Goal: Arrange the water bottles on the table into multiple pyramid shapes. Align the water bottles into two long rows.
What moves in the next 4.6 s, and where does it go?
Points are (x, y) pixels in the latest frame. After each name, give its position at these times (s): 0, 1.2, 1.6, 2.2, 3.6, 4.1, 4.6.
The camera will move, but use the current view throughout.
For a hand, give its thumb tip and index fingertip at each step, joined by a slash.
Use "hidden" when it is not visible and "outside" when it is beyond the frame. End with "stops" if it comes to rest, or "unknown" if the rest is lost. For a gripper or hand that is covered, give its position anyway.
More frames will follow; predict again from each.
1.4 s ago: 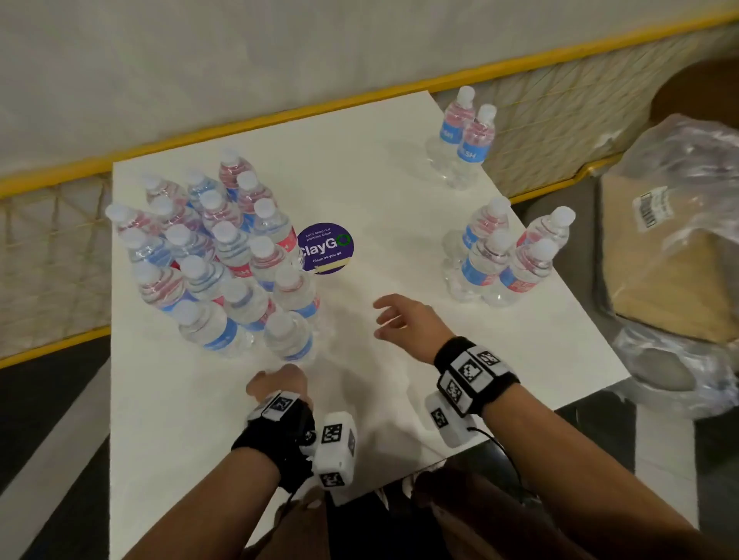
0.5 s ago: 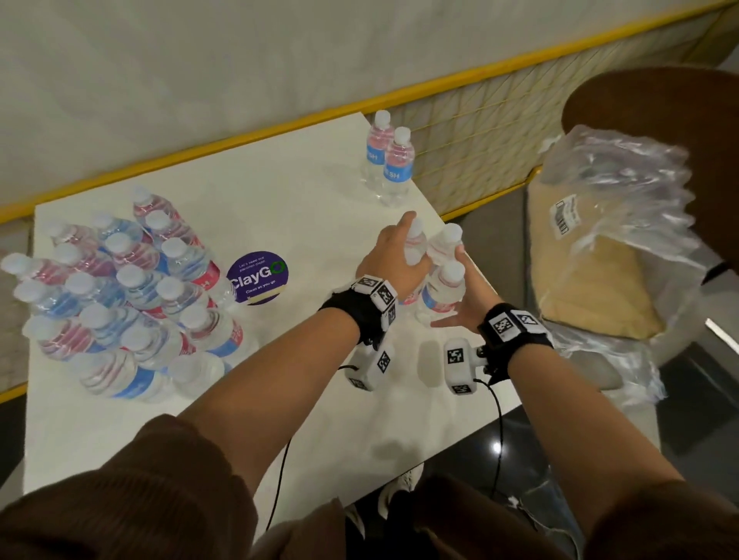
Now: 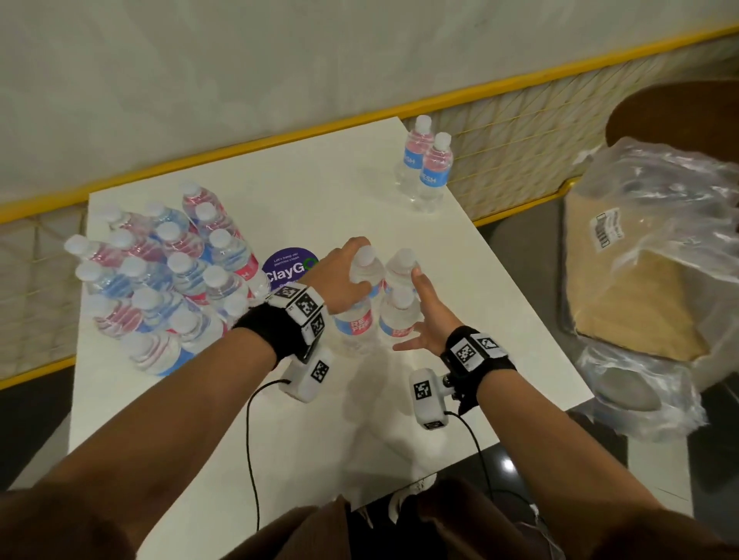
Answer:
small water bottle: (400, 272) (322, 288) (322, 288) (322, 288) (451, 269) (453, 206) (455, 194)
small water bottle: (398, 314) (330, 329) (330, 329) (330, 329) (367, 277) (375, 272) (376, 263)
small water bottle: (366, 272) (278, 285) stops
small water bottle: (354, 320) (290, 355) (290, 355) (233, 362) (233, 335) stops
small water bottle: (240, 364) (240, 364) (240, 364) (181, 378) (170, 375) stops
left hand: (365, 286)/(368, 247) (185, 272)/(172, 245) (146, 363)/(155, 365) (129, 391)/(97, 371) (382, 274)/(373, 254) (390, 265)/(377, 247) (392, 259)/(379, 239)
right hand: (413, 267)/(403, 272) (353, 364)/(350, 354) (272, 408)/(287, 377) (216, 403)/(252, 386) (459, 260)/(455, 241) (469, 187)/(459, 174) (462, 186)/(469, 164)

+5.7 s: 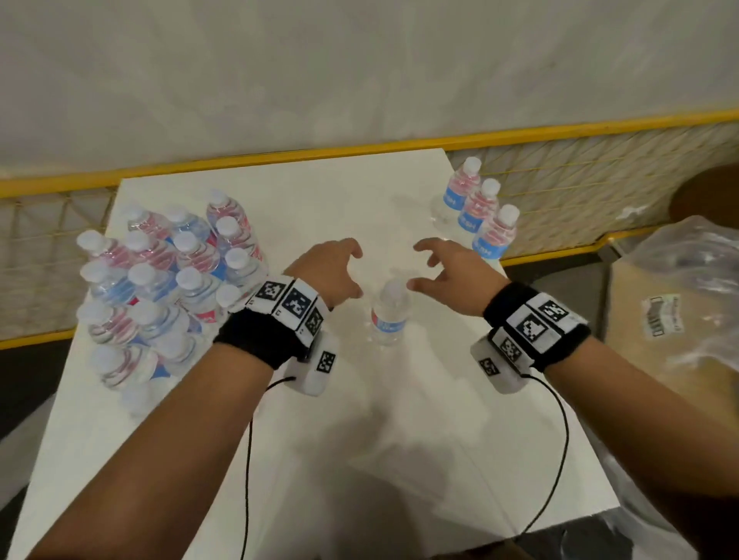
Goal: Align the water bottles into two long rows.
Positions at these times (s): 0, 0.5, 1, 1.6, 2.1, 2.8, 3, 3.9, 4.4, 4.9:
small water bottle: (389, 313) (428, 311) (500, 293) (508, 280) (509, 273) (515, 269) stops
small water bottle: (233, 300) (298, 330) (390, 309) (396, 307) (395, 307) (399, 308) (454, 317) (537, 309) (527, 305) (528, 304)
small water bottle: (245, 271) (245, 271) (245, 271) (245, 271) (245, 271) (272, 300) (276, 291) (406, 304) (405, 304) (410, 324)
left hand: (362, 288)/(359, 250) (294, 324)/(309, 291) (401, 307)/(401, 287) (409, 304)/(406, 285) (409, 302)/(406, 282) (255, 270)/(250, 250) (254, 259)/(259, 248) (408, 280)/(409, 267) (414, 303)/(408, 280) (327, 274)/(326, 237)
right hand: (408, 279)/(414, 246) (423, 298)/(429, 283) (505, 279)/(519, 263) (531, 264)/(521, 247) (529, 259)/(532, 234) (400, 297)/(403, 280) (460, 306)/(456, 290) (549, 300)/(547, 283) (538, 299)/(541, 275) (412, 328)/(410, 287)

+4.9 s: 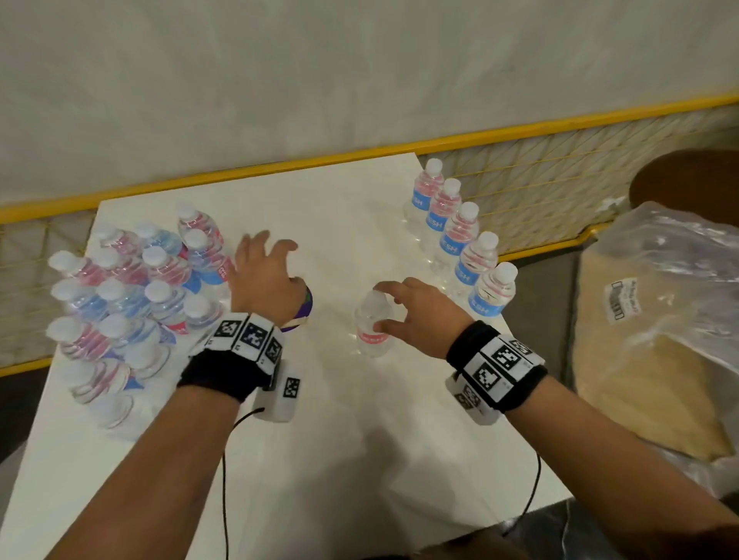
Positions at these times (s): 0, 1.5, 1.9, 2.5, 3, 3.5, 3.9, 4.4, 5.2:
small water bottle: (373, 321) (497, 351) (517, 341) (513, 335) (510, 333) (505, 334) (469, 304) stops
small water bottle: (204, 315) (361, 382) (377, 331) (375, 307) (368, 317) (363, 324) (363, 324) (367, 280) (387, 210)
small water bottle: (209, 257) (209, 257) (209, 257) (209, 257) (209, 257) (209, 257) (218, 262) (229, 267) (304, 259)
left hand: (292, 278)/(289, 242) (345, 399)/(346, 358) (388, 359)/(364, 318) (396, 313)/(384, 289) (389, 324)/(379, 296) (390, 320)/(380, 278) (230, 216)/(212, 194) (225, 241)/(227, 237) (321, 262)/(321, 245)
right hand: (374, 325)/(373, 285) (503, 340)/(507, 325) (544, 329)/(521, 311) (537, 327)/(523, 300) (533, 325)/(529, 283) (524, 322)/(534, 272) (373, 323)/(366, 282) (369, 265)/(369, 249) (397, 178)/(386, 176)

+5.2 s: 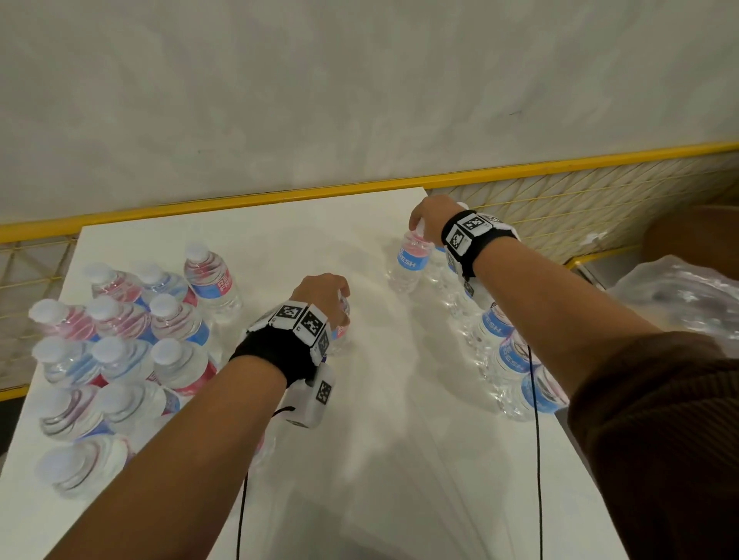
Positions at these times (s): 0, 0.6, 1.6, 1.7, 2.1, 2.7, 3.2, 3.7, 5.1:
small water bottle: (413, 255) (414, 246) (422, 239) stops
small water bottle: (339, 318) (340, 316) (329, 320) (331, 322) (406, 301) (438, 277) (438, 270) hidden (438, 263)
small water bottle: (210, 279) (210, 279) (222, 283) (223, 283) (260, 292) (372, 301) (380, 304) (384, 291) (460, 300)
small water bottle: (185, 367) (185, 367) (185, 367) (185, 367) (185, 367) (185, 367) (185, 367) hidden (391, 350)
left hand: (346, 313)/(344, 292) (341, 311)/(345, 293) (227, 243)/(210, 210) (215, 268)/(202, 231) (259, 260)/(255, 252) (381, 301)/(371, 275) (390, 303)/(382, 276) (278, 301)/(260, 284) (391, 324)/(390, 312)
right hand: (426, 224)/(412, 220) (428, 218)/(416, 210) (314, 307)/(310, 277) (323, 317)/(315, 293) (404, 289)/(401, 273) (454, 251)/(436, 251) (455, 242)/(439, 239) (401, 256)/(393, 243) (471, 274)/(467, 265)

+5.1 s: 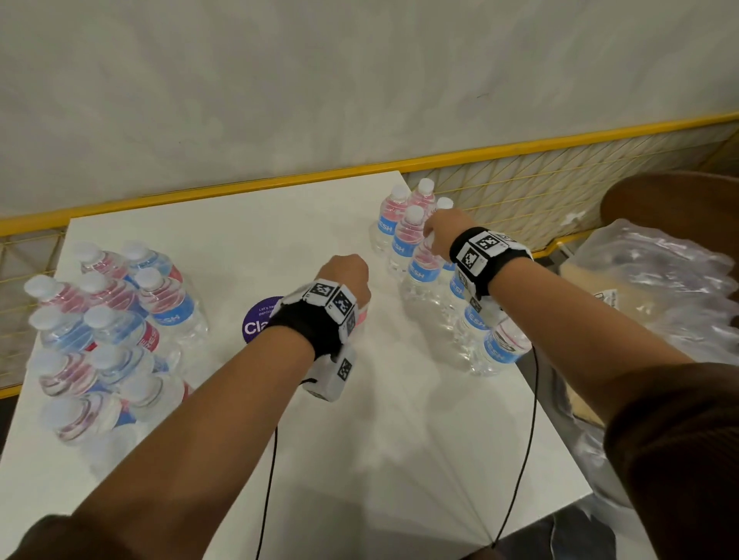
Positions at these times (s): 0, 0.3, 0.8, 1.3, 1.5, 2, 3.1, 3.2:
small water bottle: (359, 309) (359, 308) (335, 307) (397, 313) (418, 315) (428, 304) (434, 296) (434, 295)
small water bottle: (215, 381) (215, 381) (224, 381) (233, 381) (274, 367) (330, 340) stops
left hand: (360, 287)/(360, 279) (367, 309)/(362, 284) (259, 345)/(257, 309) (252, 387)/(253, 353) (295, 354)/(280, 340) (354, 343)/(348, 315) stops
right hand: (433, 240)/(431, 234) (432, 240)/(429, 233) (324, 300)/(328, 271) (397, 287)/(400, 275) (421, 291)/(424, 278) (448, 279)/(434, 272) (450, 271)/(449, 263) (452, 269)/(447, 259)

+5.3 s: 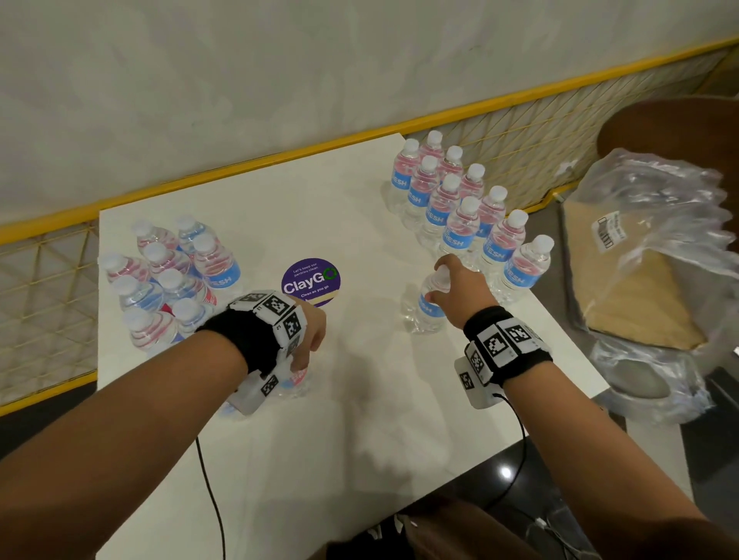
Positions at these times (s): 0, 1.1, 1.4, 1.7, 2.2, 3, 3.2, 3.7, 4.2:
small water bottle: (294, 375) (387, 300) (393, 289) (398, 284) (396, 287) (381, 286) (384, 287) (391, 293) (398, 294)
small water bottle: hidden (209, 383) (209, 383) (209, 383) (209, 383) (209, 383) (209, 383) (209, 383) (255, 377)
small water bottle: (431, 300) (471, 291) (468, 291) (474, 273) (477, 252) stops
left hand: (296, 367)/(308, 348) (403, 297)/(396, 270) (408, 290)/(401, 265) (410, 289)/(404, 264) (410, 290)/(404, 263) (323, 364)/(328, 350) (298, 375)/(290, 371) (265, 385)/(263, 381) (282, 372)/(277, 378)
right hand: (429, 294)/(439, 269) (466, 204)/(471, 186) (468, 268)/(488, 261) (476, 249)/(484, 239) (486, 230)/(492, 224) (382, 295)/(389, 261) (383, 296)/(391, 261) (391, 298)/(400, 265) (400, 298)/(409, 265)

